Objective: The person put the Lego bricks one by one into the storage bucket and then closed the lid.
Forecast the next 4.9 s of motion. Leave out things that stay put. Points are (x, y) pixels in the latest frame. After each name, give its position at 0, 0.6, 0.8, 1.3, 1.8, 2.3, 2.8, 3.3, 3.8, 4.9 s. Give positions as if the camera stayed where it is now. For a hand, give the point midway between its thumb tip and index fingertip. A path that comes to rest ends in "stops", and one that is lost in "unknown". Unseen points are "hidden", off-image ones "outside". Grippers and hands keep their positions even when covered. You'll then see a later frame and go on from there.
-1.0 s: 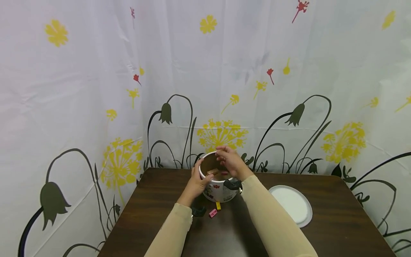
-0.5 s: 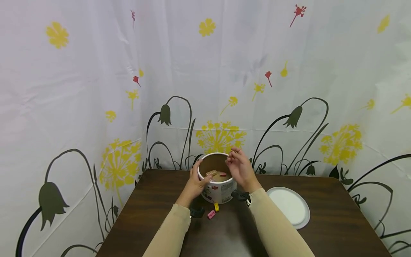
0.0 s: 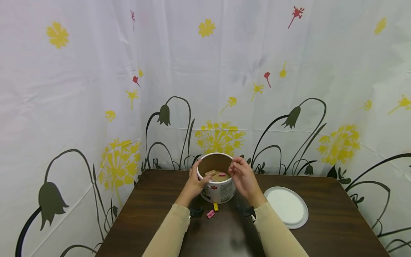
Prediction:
yellow Lego brick: (216, 207) (216, 207) (216, 207) (216, 209) (225, 214) (229, 211) (230, 208) (231, 188) (232, 167) (212, 152)
right hand: (226, 161) (215, 188) (207, 203) (207, 210) (216, 215) (218, 214) (220, 207) (221, 207) (226, 164) (204, 152)

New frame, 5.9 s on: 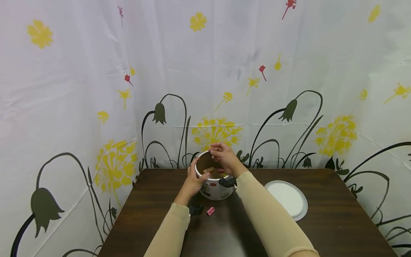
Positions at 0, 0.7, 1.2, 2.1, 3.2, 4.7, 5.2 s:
pink Lego brick: (211, 211) (211, 211) (211, 211) (210, 211) (210, 215) (225, 144) (214, 150)
right hand: (203, 148) (217, 146) (215, 160) (200, 206) (200, 214) (215, 141) (206, 148)

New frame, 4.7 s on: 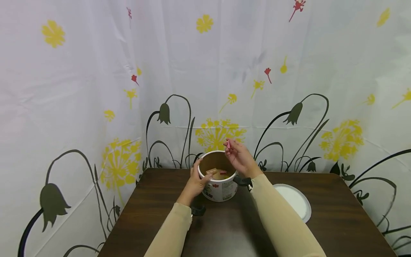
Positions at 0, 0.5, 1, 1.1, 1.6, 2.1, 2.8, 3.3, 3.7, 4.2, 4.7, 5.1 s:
pink Lego brick: (229, 145) (218, 152) (222, 165) hidden hidden hidden hidden hidden hidden hidden hidden hidden
round white bucket lid: (291, 203) (291, 203) (291, 203) (291, 203) (291, 203) (291, 203) (291, 203) (291, 203) (288, 206) (281, 207) (272, 166) (243, 148)
left hand: (199, 166) (199, 166) (199, 166) (199, 166) (199, 166) (199, 166) (189, 174) (247, 198) (254, 205) (257, 206) (243, 174) (215, 154)
right hand: (219, 142) (210, 149) (208, 151) (208, 150) (209, 151) (216, 161) (240, 185) (288, 190) (298, 201) (287, 201) (284, 163) (257, 150)

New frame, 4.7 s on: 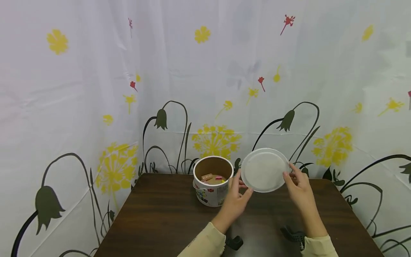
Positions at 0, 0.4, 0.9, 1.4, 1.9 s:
round white bucket lid: (265, 170) (237, 152) (214, 160) (213, 170) (213, 170)
left hand: (238, 178) (210, 158) (191, 163) (191, 171) (190, 169)
right hand: (277, 168) (251, 154) (223, 165) (220, 170) (219, 169)

